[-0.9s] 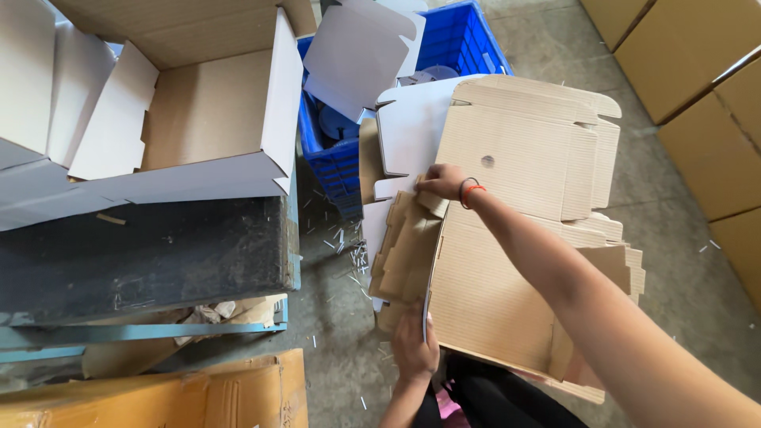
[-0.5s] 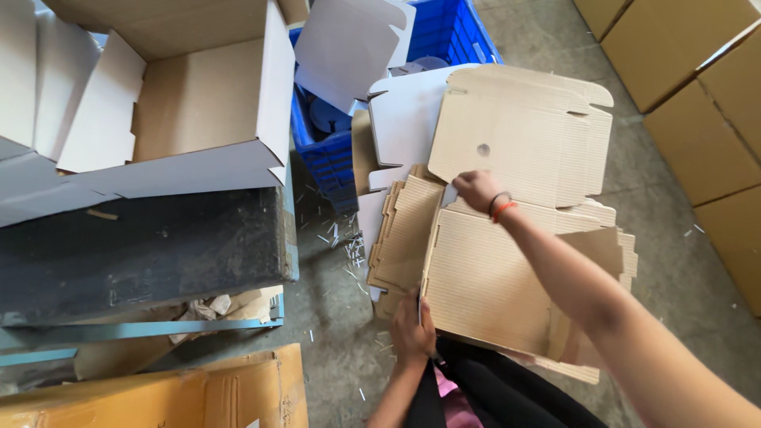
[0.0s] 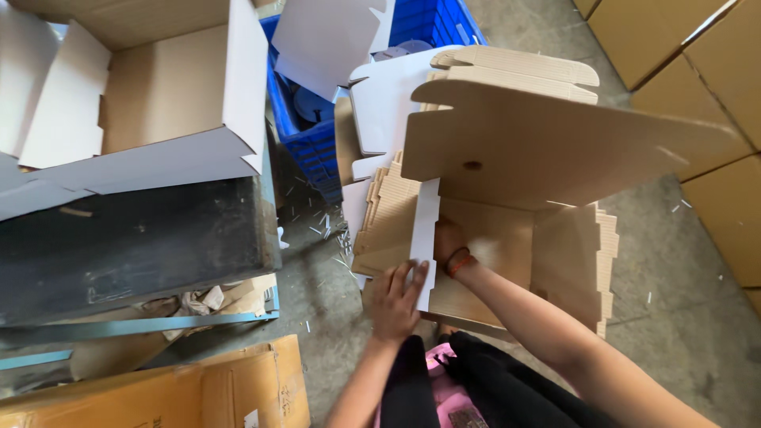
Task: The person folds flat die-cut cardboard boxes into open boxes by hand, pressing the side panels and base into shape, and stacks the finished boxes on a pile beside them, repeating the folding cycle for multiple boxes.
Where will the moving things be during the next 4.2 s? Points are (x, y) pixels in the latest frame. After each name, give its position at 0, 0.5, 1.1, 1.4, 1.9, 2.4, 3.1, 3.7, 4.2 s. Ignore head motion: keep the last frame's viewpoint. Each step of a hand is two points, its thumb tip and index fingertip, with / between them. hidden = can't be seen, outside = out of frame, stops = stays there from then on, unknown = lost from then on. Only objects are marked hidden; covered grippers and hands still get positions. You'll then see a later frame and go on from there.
white and brown die-cut cardboard box with round hole in lid: (493, 208) (489, 200) (479, 195) (484, 192) (472, 192) (464, 183) (464, 191) (451, 176) (247, 75)
left hand: (417, 289)/(423, 262) (427, 223)/(408, 199) (388, 231)/(388, 218) (469, 286)/(444, 251) (507, 325)/(482, 314) (515, 322)/(494, 299) (518, 310)/(511, 274) (447, 299)/(458, 291) (278, 178)/(295, 151)
right hand: (417, 233)/(420, 226) (484, 250)/(481, 248) (489, 237)/(486, 237) (547, 226)/(581, 212) (535, 239)/(545, 222) (554, 197)/(533, 182) (499, 216)/(514, 225) (509, 187)/(523, 183) (533, 228)/(525, 233)

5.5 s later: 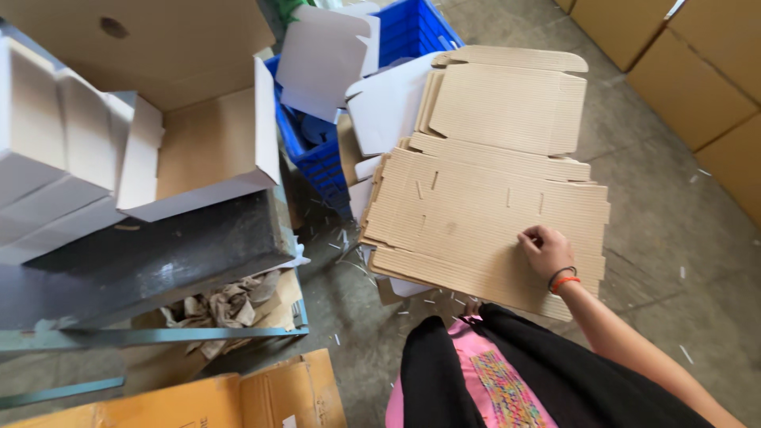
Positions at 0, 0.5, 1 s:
right hand: (520, 237)/(525, 236) (550, 244)/(562, 237) (577, 255)/(606, 244)

